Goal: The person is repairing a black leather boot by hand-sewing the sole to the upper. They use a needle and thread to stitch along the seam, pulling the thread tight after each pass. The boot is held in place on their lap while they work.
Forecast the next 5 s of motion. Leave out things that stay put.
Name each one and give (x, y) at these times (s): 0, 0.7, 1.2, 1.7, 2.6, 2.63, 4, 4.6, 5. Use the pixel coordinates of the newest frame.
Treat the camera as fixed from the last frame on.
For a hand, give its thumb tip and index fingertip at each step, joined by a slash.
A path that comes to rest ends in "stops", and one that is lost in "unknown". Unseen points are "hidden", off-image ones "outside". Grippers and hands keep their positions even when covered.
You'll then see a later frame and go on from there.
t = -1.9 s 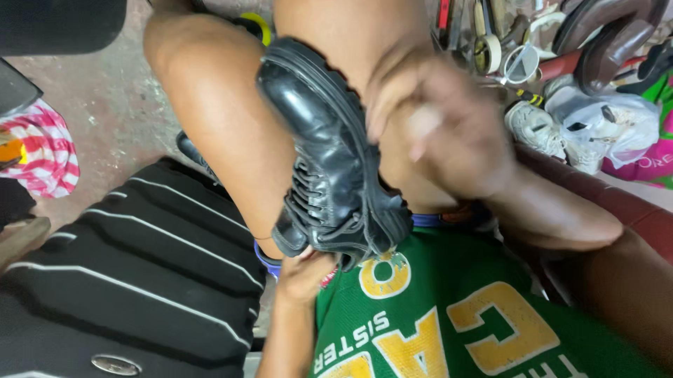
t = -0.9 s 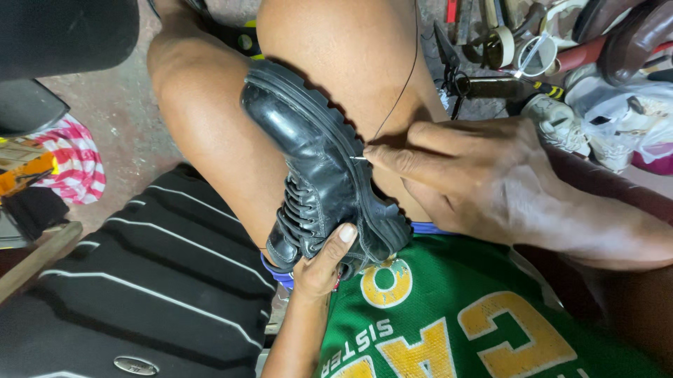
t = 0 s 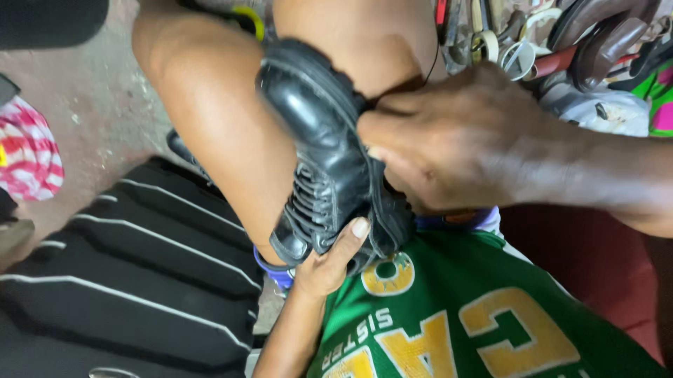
black leather boot: (331, 163) (359, 164) (347, 166) (339, 166) (336, 157) (337, 156) (337, 157) (339, 163) (339, 163)
brass-handled stitching awl: (403, 143) (446, 132) (438, 137) (395, 151) (388, 146) (388, 144) (389, 145) (504, 86) (504, 138)
black sewing thread: (433, 63) (433, 63) (433, 63) (433, 63) (433, 63) (433, 63) (433, 63) (418, 107) (452, 123)
left hand: (362, 229)/(363, 207) (306, 239)/(289, 237) (320, 246)/(329, 247) (347, 198)/(350, 191) (356, 200)/(359, 189) (357, 198)/(360, 187) (356, 196)/(359, 179) (301, 283)/(310, 271) (448, 165)/(440, 146)
right hand: (385, 149)/(397, 145) (426, 146)/(432, 131) (410, 148)/(411, 139) (414, 161)/(402, 144) (431, 150)/(404, 143) (430, 150)/(408, 143) (409, 158)/(420, 130) (469, 116)/(545, 94) (460, 170)/(528, 130)

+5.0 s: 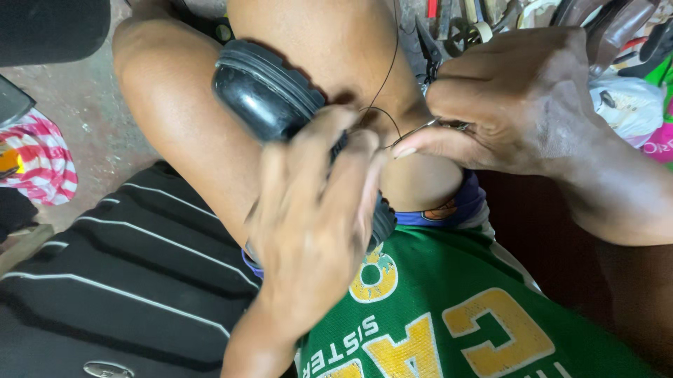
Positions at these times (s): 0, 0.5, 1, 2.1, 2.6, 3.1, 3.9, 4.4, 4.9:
black leather boot: (294, 121) (294, 121) (310, 145) (309, 163) (289, 165) (288, 165) (304, 157) (301, 154) (308, 169)
brass-handled stitching awl: (447, 123) (415, 135) (374, 65) (434, 102) (372, 123) (373, 123) (403, 142) (385, 136) (315, 150)
black sewing thread: (381, 110) (369, 146) (362, 110) (371, 128) (359, 108) (353, 109) (356, 91) (340, 142) (361, 73)
left hand: (380, 152)/(364, 133) (295, 167)/(273, 109) (386, 180)/(281, 100) (275, 252)/(233, 212) (232, 269)/(235, 295) (265, 261)/(265, 283) (306, 226)/(313, 209) (308, 227)/(297, 218) (327, 229)/(332, 207)
right hand: (409, 158)/(471, 113) (392, 155)/(405, 141) (370, 132)/(368, 113) (434, 119)/(395, 71) (325, 166)/(323, 90) (322, 163)/(323, 91) (379, 184)/(351, 86) (364, 152)/(377, 140) (275, 144)/(305, 149)

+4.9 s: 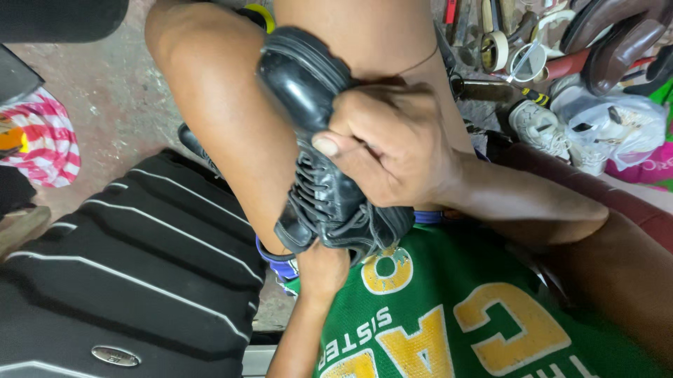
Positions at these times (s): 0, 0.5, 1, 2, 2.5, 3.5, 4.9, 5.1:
black leather boot: (326, 163) (329, 155) (324, 160) (331, 155) (326, 151) (338, 148) (315, 151) (314, 146)
brass-handled stitching awl: (357, 142) (380, 126) (398, 113) (372, 120) (395, 115) (442, 105) hidden hidden
black sewing thread: (415, 65) (428, 58) (439, 52) (439, 52) hidden hidden hidden hidden
left hand: (339, 226)/(346, 203) (332, 233)/(344, 217) (345, 228)/(340, 182) (357, 227)/(367, 198) (349, 224)/(353, 207) (244, 298)/(251, 289) (335, 158)/(360, 152) (329, 164)/(352, 150)
right hand: (317, 132)/(346, 140) (362, 115)/(373, 120) (432, 128)/(413, 111) (428, 145)/(389, 107) (382, 131)/(391, 119) (405, 117)/(406, 112) (392, 150)/(379, 126) (390, 132)/(385, 110)

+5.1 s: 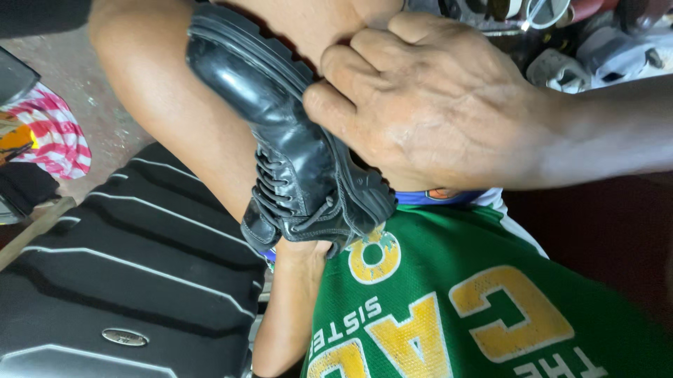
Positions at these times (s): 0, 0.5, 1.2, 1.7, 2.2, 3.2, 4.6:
black leather boot: (292, 136) (305, 143) (303, 112) (284, 141) (291, 151) (299, 153) (300, 148)
brass-handled stitching awl: hidden outside (398, 146) (475, 115) hidden hidden (372, 92)
black sewing thread: hidden (371, 72) (390, 74) (388, 150) (379, 93) (390, 72) (280, 222)
left hand: (309, 154)/(335, 136) (304, 218)/(299, 203) (353, 133)/(351, 123) (363, 159)/(324, 91) (379, 176)/(248, 78) (299, 243)/(251, 196) (266, 244)/(257, 239)
right hand: (356, 121)/(346, 97) (430, 47)/outside (390, 182)/(410, 129) (421, 154)/(423, 138) (358, 117)/(351, 80) (409, 93)/(401, 37) (330, 134)/(318, 51)

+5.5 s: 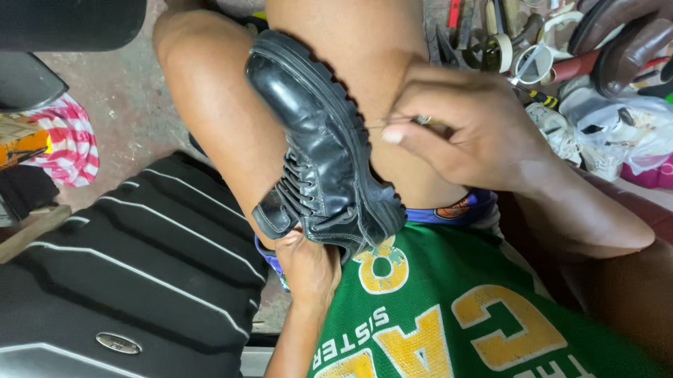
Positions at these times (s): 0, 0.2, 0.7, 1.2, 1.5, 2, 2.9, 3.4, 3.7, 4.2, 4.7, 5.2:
black leather boot: (326, 152) (330, 150) (335, 168) (334, 158) (338, 157) (331, 149) (318, 145) (341, 146) (330, 143) (342, 133) (339, 130) (331, 127)
brass-handled stitching awl: (421, 121) (421, 103) (348, 134) (434, 96) (389, 114) (369, 99) (394, 117) (442, 102) (415, 100) (429, 81) (399, 67) (372, 102)
black sewing thread: (373, 124) (383, 109) (409, 66) (409, 61) (409, 61) (409, 61) hidden hidden (226, 270) (250, 243) (270, 222) (270, 220)
left hand: (324, 221)/(327, 220) (327, 219)/(328, 208) (344, 234)/(350, 208) (348, 192)/(352, 164) (353, 190)/(355, 158) (362, 201)/(360, 164) (283, 264)/(295, 251) (307, 223)/(298, 214) (229, 282)/(241, 282) (332, 188)/(336, 183) (308, 93)/(303, 76) (314, 92)/(309, 69)
right hand: (390, 131)/(403, 124) (383, 112)/(389, 126) (321, 122)/(345, 128) (446, 99)/(426, 91) (427, 122)/(400, 106) (422, 121)/(386, 87) (389, 125)/(385, 113) (413, 114)/(421, 103) (408, 109)/(414, 99) (395, 105)/(394, 90) (376, 107)/(383, 97) (387, 114)/(402, 92)

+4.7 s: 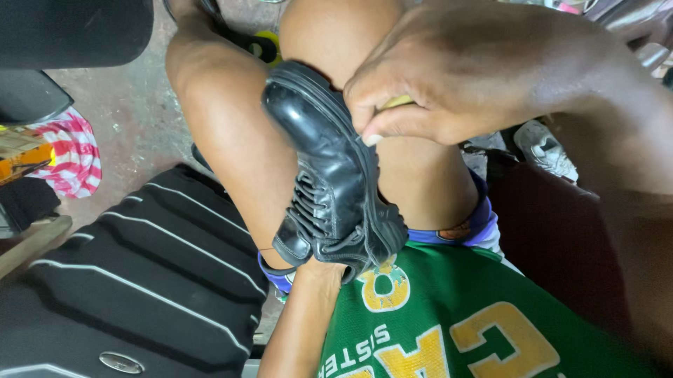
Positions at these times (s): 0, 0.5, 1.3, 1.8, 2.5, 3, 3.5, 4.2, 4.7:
black leather boot: (334, 173) (324, 171) (339, 178) (342, 181) (342, 181) (347, 170) (353, 175) (344, 191) (330, 185)
brass-handled stitching awl: (393, 103) (367, 136) (452, 113) (495, 101) (420, 150) (358, 190) (398, 168) (459, 133) (397, 142)
black sewing thread: (267, 250) (268, 247) (402, 104) (397, 113) (348, 160) (358, 206) (365, 185) (409, 132) (282, 256)
left hand: (303, 123)/(297, 106) (309, 122)/(304, 99) (337, 191)/(335, 167) (281, 283)/(292, 261) (325, 181)/(304, 166) (402, 197)/(322, 118) (408, 200)/(312, 125) (306, 269)/(264, 223) (257, 284)/(257, 311)
right hand: (371, 143)/(379, 131) (382, 148)/(397, 126) (391, 149)/(448, 112) (452, 124)/(512, 98) (383, 187)/(393, 139) (386, 190)/(390, 172) (558, 45)/(570, 24) (434, 157)/(425, 108) (347, 179)/(352, 106)

